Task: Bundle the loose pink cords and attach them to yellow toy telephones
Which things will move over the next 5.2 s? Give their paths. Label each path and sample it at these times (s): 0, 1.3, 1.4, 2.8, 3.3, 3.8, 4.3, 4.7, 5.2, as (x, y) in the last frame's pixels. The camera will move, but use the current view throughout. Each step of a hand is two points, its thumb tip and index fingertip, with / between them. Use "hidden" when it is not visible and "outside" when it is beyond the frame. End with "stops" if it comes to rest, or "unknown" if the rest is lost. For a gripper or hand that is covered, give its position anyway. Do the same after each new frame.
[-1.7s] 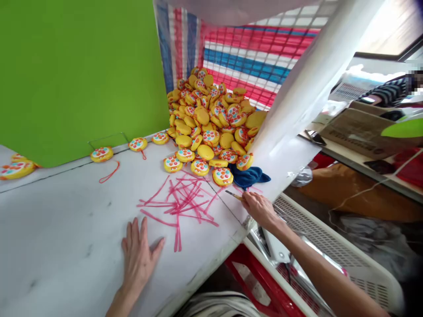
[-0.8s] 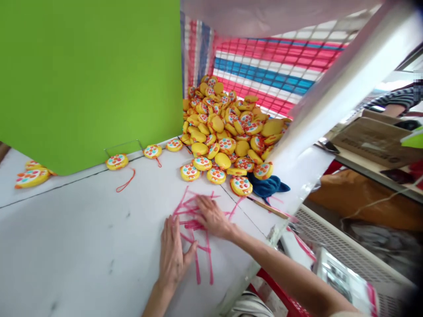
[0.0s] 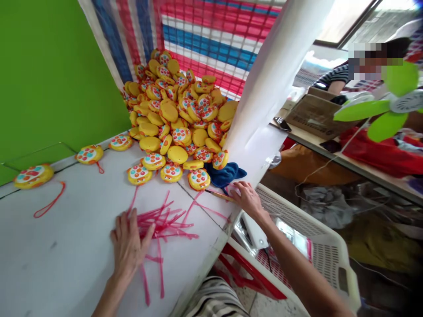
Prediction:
bundle of pink cords: (161, 224) (177, 222) (176, 221) (169, 243) (168, 247) (161, 252) (150, 249) (159, 248) (154, 277)
left hand: (150, 223)/(135, 209) (180, 242)/(165, 222) (178, 247)/(163, 225) (172, 259)/(163, 235) (163, 255)/(167, 243) (157, 249)/(161, 252) (159, 252)/(156, 258) (161, 255)/(155, 269) (132, 231)/(134, 236)
right hand: (233, 190)/(233, 185) (204, 203)/(202, 197) (204, 206)/(203, 208) (163, 254)/(157, 225) (171, 249)/(169, 248) (149, 270)/(157, 253) (134, 260)/(149, 262) (146, 239)/(162, 239) (132, 270)/(138, 263)

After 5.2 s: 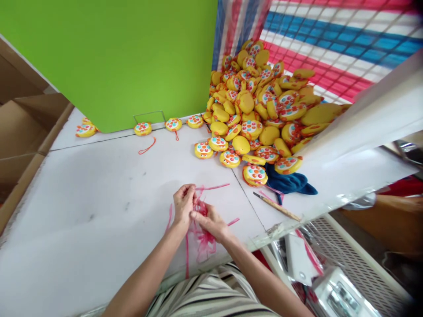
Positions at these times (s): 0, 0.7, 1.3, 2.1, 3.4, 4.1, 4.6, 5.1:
bundle of pink cords: (204, 225) (220, 195) (229, 198) (219, 216) (216, 224) (216, 234) (216, 219) (200, 222)
left hand: (197, 185)/(195, 190) (177, 217)/(177, 215) (205, 223)/(207, 221) (186, 238)/(186, 234) (192, 233)/(193, 233) (200, 224)/(206, 226) (207, 213)/(210, 217) (193, 186)/(190, 191)
right hand: (192, 210)/(193, 210) (216, 191)/(215, 188) (228, 198)/(226, 198) (224, 217)/(220, 217) (216, 227)/(215, 227) (226, 237)/(217, 236) (225, 221)/(219, 220) (190, 218)/(194, 221)

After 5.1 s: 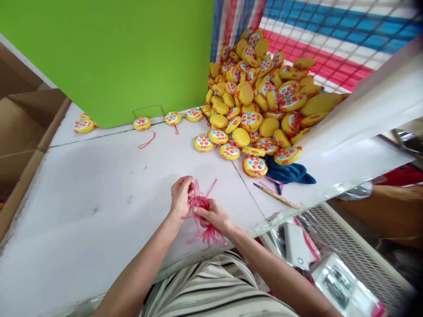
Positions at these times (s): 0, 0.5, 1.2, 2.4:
bundle of pink cords: (202, 211) (200, 215) (219, 195) (196, 202)
left hand: (194, 177)/(191, 182) (176, 178)/(177, 171) (199, 166)/(197, 171) (191, 194)/(193, 201)
right hand: (192, 208)/(196, 211) (191, 215)/(202, 221) (211, 184)/(212, 191) (189, 200)/(192, 203)

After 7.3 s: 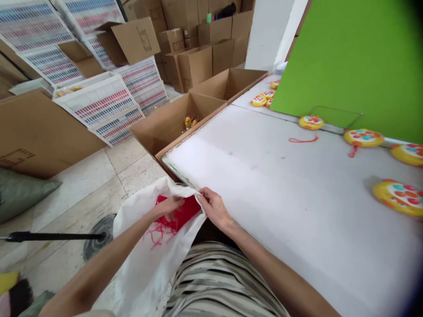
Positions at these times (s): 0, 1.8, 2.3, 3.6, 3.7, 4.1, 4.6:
few loose pink cords: hidden outside (373, 242) (337, 213) (332, 210) (335, 206) (342, 206)
single pink cord: hidden hidden hidden outside outside outside (344, 208)
right hand: (199, 196)/(197, 199) outside (384, 267)/(371, 265) outside outside outside (356, 218)/(341, 211)

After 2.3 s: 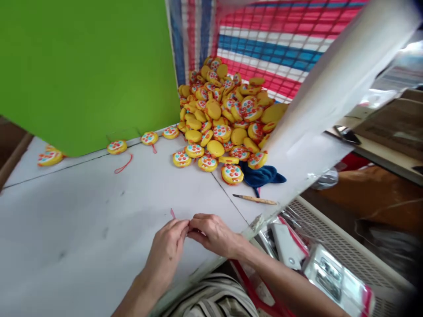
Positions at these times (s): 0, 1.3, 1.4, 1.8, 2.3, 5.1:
few loose pink cords: (180, 222) (170, 209) (168, 208) (170, 199) (171, 196) hidden
single pink cord: hidden (272, 196) (277, 202) (209, 196) (173, 197) hidden
left hand: (186, 226)/(193, 228) (162, 212)/(167, 203) (163, 213)/(170, 205) (166, 204)/(175, 201) (165, 204)/(169, 191) unknown
right hand: (191, 231)/(191, 232) (271, 192)/(271, 195) (273, 192)/(273, 195) (209, 194)/(208, 198) (180, 195)/(175, 198) unknown

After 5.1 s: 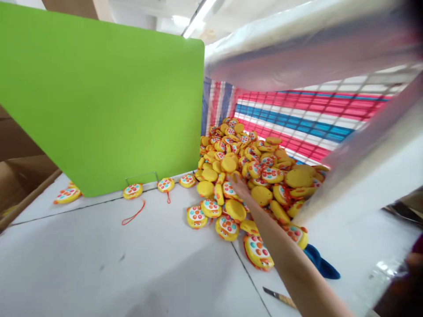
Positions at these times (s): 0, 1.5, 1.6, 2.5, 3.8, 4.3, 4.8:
yellow toy telephone: hidden (200, 282) (200, 282) (203, 295) outside outside outside

